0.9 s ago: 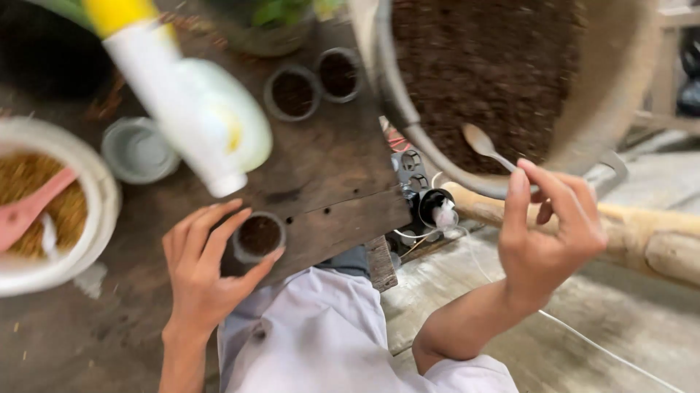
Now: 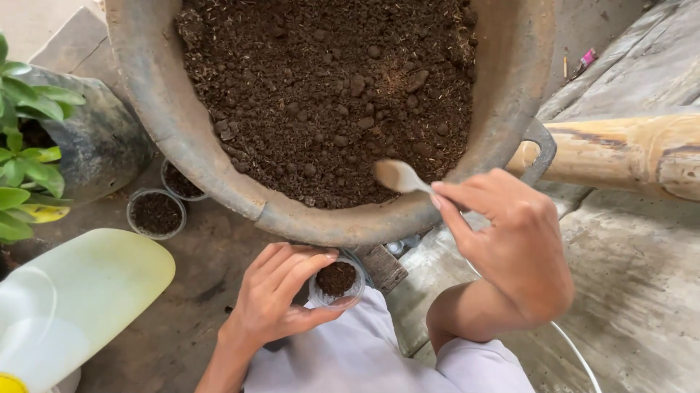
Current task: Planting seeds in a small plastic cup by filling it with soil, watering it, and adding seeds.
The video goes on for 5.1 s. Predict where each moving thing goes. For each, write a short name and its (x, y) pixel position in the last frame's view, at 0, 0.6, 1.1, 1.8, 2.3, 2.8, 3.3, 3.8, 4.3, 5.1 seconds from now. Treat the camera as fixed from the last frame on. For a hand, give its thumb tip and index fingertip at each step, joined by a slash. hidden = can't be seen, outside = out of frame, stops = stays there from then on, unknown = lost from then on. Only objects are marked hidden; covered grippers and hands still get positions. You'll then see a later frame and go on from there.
small clear plastic cup with soil: (336, 282) (317, 192) (163, 48) (195, 58) (202, 59) (223, 75) stops
soil-stained white plastic spoon: (416, 182) (433, 142) (346, 78) (357, 136) (317, 146) (352, 140) (340, 165) (339, 144) (324, 166) (337, 173)
left hand: (356, 298)/(330, 257) (346, 212)/(302, 164) (209, 61)/(120, 10) (234, 78)/(169, 20) (237, 81)/(179, 20) (249, 96)/(205, 34) (251, 92)/(206, 32) stops
right hand: (437, 197)/(432, 190) (441, 147)/(438, 154) (354, 88)/(357, 81) (366, 143)/(364, 137) (318, 152)/(318, 146) (361, 145)/(357, 138) (343, 169)/(340, 166) (345, 152)/(342, 146) (326, 172)/(330, 168) (337, 177)/(340, 176)

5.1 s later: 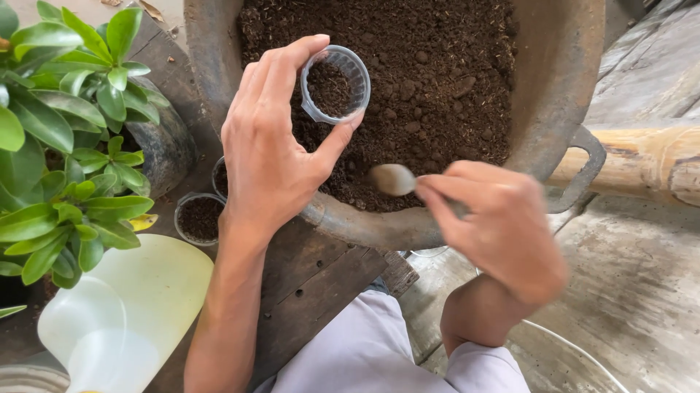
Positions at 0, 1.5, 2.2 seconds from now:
small clear plastic cup with soil: (335, 85) (374, 162) (276, 371)
soil-stained white plastic spoon: (413, 183) (475, 174) (436, 276)
left hand: (357, 105)/(326, 46) (386, 197)/(383, 133) (311, 379)/(269, 356)
right hand: (415, 187)/(415, 186) (485, 181)/(484, 181) (392, 335)/(395, 335)

